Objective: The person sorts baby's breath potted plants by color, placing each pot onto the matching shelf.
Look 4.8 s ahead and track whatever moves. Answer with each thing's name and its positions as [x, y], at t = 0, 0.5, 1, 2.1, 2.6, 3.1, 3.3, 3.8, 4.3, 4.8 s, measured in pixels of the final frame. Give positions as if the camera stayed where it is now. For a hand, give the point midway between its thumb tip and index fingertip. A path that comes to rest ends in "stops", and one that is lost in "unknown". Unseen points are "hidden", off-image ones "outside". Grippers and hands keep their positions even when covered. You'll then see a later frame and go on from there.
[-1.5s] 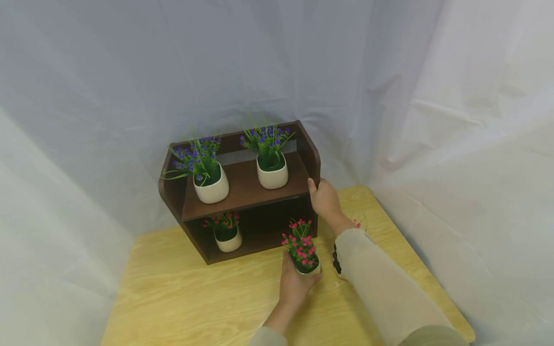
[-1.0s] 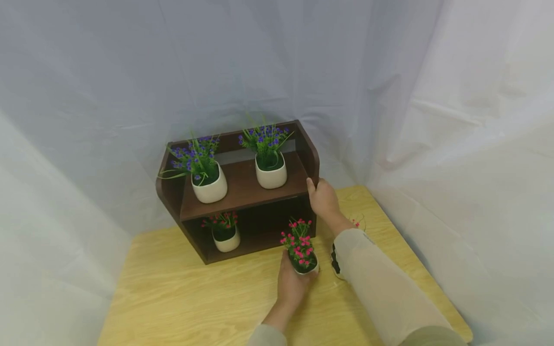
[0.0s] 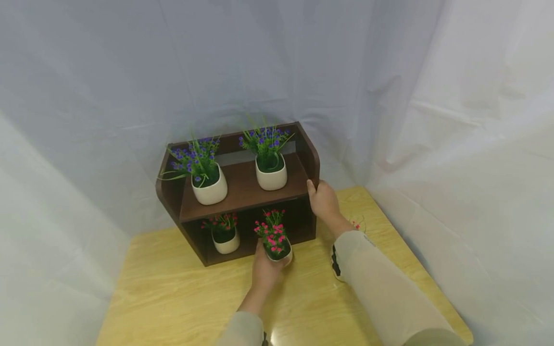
pink baby's breath in white pot: [277, 246] [268, 240] [264, 234] [262, 228] stops
left hand: [269, 245] [260, 239] [257, 234] [252, 227] [249, 225] [248, 225] [248, 226] [251, 232] [251, 246] [265, 261]

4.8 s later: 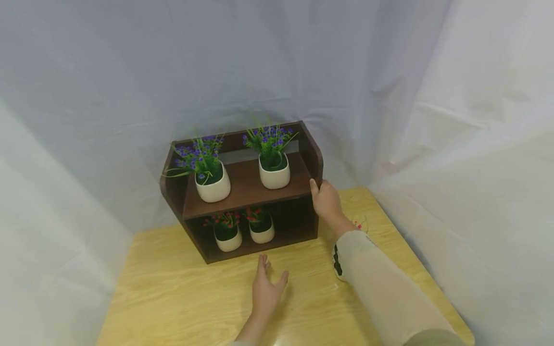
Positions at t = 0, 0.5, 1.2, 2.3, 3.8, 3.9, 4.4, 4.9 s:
left hand: [267, 260] [289, 270] [285, 260] [217, 240] [185, 198] stops
right hand: [306, 184] [305, 185] [305, 185] [304, 225] [351, 279] [349, 276] [346, 269] [345, 264]

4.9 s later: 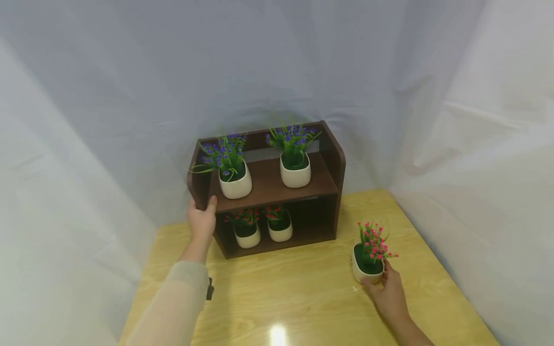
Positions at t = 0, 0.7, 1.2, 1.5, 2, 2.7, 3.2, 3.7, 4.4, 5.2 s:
pink baby's breath in white pot: [369, 260] [367, 258] [349, 260] [333, 261] [320, 254] [318, 242] [315, 234] [314, 231] [312, 223] [312, 220]
right hand: [364, 267] [361, 265] [344, 265] [330, 266] [318, 259] [313, 247] [310, 239] [310, 236] [307, 229] [307, 223]

